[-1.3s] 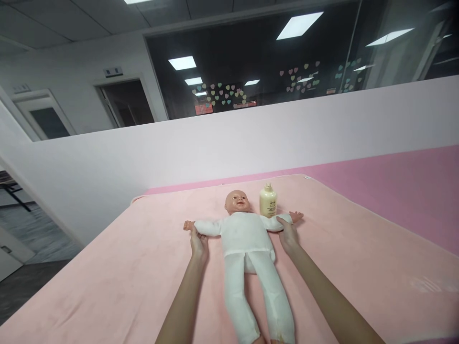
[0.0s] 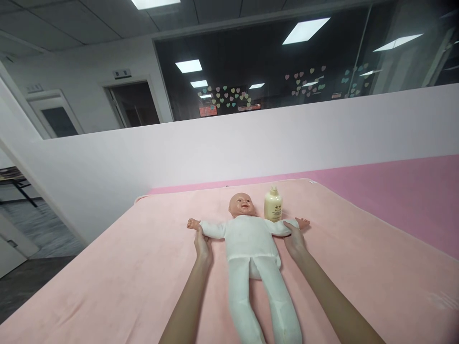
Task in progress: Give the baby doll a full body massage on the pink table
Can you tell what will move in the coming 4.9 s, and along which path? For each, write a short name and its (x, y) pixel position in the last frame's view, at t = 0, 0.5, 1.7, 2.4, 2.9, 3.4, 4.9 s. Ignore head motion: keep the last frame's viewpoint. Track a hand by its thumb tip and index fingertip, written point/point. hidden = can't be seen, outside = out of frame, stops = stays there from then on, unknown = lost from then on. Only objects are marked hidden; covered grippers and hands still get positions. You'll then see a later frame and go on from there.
left hand: (199, 226)/(203, 222) (196, 227)/(203, 224) (229, 238)/(235, 232) unknown
right hand: (284, 222)/(297, 216) (284, 221)/(293, 217) (300, 214)/(299, 213) (287, 219)/(294, 213) unknown

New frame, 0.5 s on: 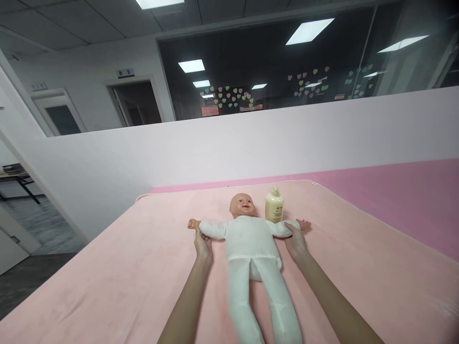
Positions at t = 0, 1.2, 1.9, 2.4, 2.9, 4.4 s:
left hand: (197, 227)/(203, 223) (229, 238)/(236, 232) unknown
right hand: (286, 223)/(294, 218) (302, 215)/(300, 215) (288, 220)/(295, 214) unknown

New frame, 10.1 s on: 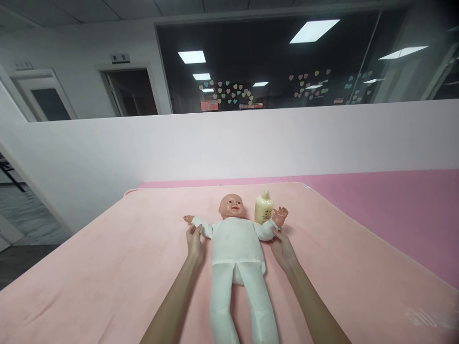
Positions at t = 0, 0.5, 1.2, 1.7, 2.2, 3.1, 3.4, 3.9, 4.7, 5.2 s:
left hand: (200, 226)/(197, 224) (189, 226)/(191, 223) (195, 229)/(194, 225) stops
right hand: (272, 227)/(271, 216) (277, 227)/(275, 216) (276, 228)/(277, 216) (278, 231)/(278, 218) (275, 227)/(276, 215) (278, 222)/(271, 216) (280, 223)/(274, 217) (280, 224)/(280, 216) (276, 225)/(276, 216) (276, 225)/(275, 215)

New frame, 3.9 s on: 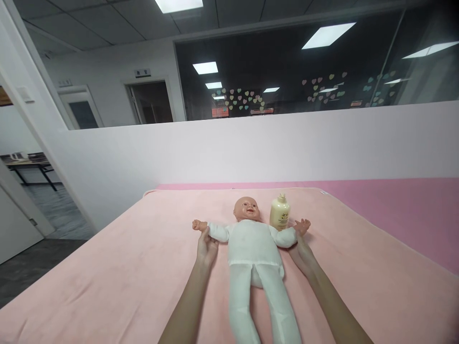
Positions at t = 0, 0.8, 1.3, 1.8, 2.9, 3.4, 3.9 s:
left hand: (209, 228)/(210, 225) (210, 228)/(210, 226) (211, 227)/(209, 223) (209, 226)/(209, 223) (211, 228)/(195, 221) (203, 229)/(189, 222) (202, 238)/(201, 230)
right hand: (299, 227)/(297, 219) (295, 227)/(293, 219) (294, 228)/(292, 218) (292, 228)/(293, 219) (293, 232)/(311, 221) (312, 234)/(324, 233) (304, 237)/(310, 230)

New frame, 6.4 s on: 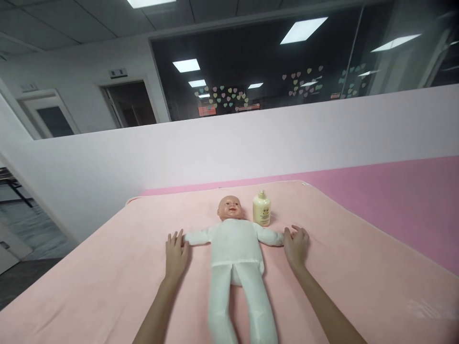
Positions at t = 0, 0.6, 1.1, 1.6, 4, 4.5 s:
left hand: (186, 241)/(183, 230) (186, 240)/(185, 233) (185, 244)/(184, 234) (201, 252)/(207, 243) (208, 242)/(216, 224) unknown
right hand: (287, 229)/(290, 224) (287, 231)/(292, 227) (289, 240)/(296, 231) (300, 311)/(298, 296) (262, 242)/(250, 231) (266, 230)/(273, 223)

